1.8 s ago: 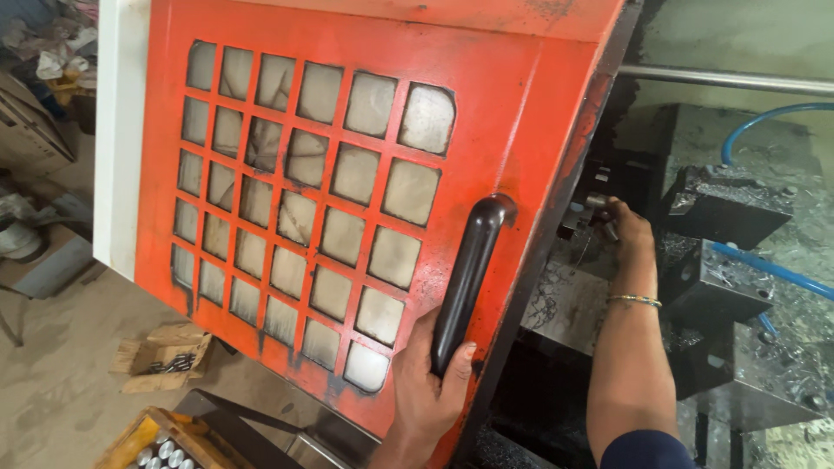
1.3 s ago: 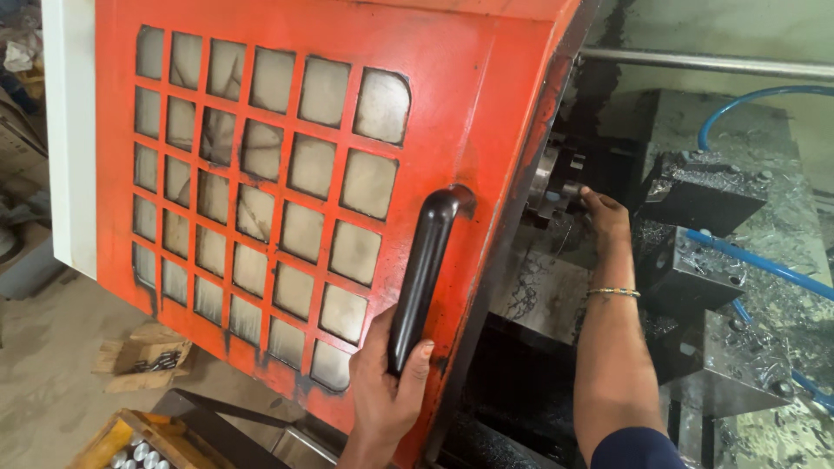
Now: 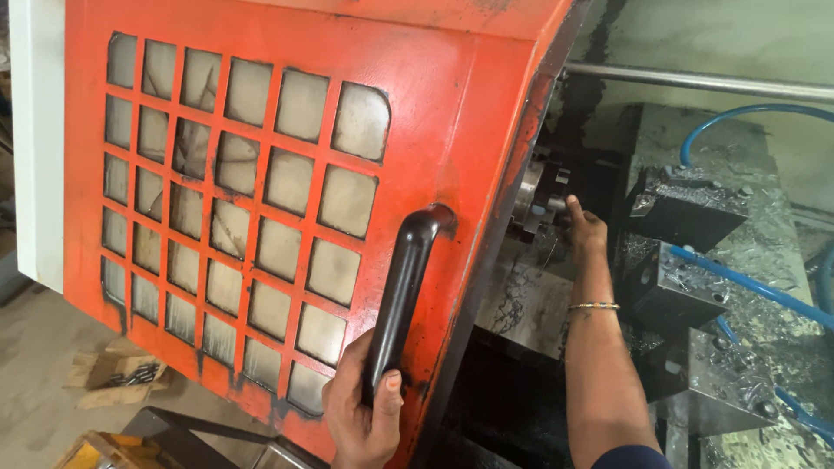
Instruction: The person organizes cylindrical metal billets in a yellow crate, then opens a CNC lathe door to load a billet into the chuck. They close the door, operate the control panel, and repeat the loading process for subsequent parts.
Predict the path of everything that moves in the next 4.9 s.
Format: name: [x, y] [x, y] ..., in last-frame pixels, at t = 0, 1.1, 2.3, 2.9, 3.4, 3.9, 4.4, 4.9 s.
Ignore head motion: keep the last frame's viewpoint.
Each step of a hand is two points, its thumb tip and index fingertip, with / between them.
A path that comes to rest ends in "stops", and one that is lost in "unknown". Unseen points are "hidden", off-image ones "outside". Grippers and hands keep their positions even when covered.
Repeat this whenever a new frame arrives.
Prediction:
red sliding lathe door: [271, 208] [267, 212] [293, 208] [256, 219] [400, 206] [478, 251] [600, 310] [560, 335]
dark metal billet: [558, 203] [557, 203] [579, 209] [579, 209] hidden hidden hidden hidden
left hand: [394, 371]/[382, 331] [394, 376]/[381, 336] [423, 376]/[422, 335] [344, 374]/[355, 348] [431, 383]/[439, 352] outside/[589, 438] outside outside
right hand: [571, 197]/[568, 214] [570, 197]/[564, 214] [581, 227]/[575, 237] outside outside outside outside outside

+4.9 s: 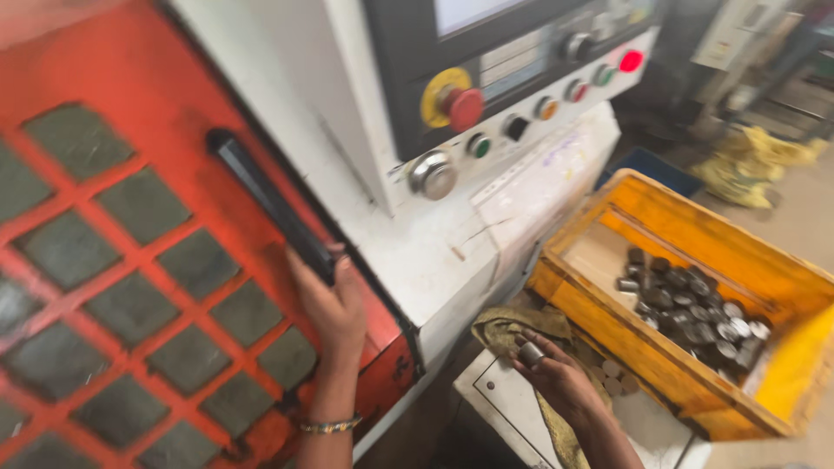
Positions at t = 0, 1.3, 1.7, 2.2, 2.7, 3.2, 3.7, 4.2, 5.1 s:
red sliding lathe door: [137, 280] outside stops
shiny machined billet: [530, 353] hidden hidden hidden outside outside outside stops
left hand: [341, 257]/[291, 234] outside outside outside outside outside outside outside outside
right hand: [537, 368]/[525, 333] outside outside outside outside outside outside outside outside

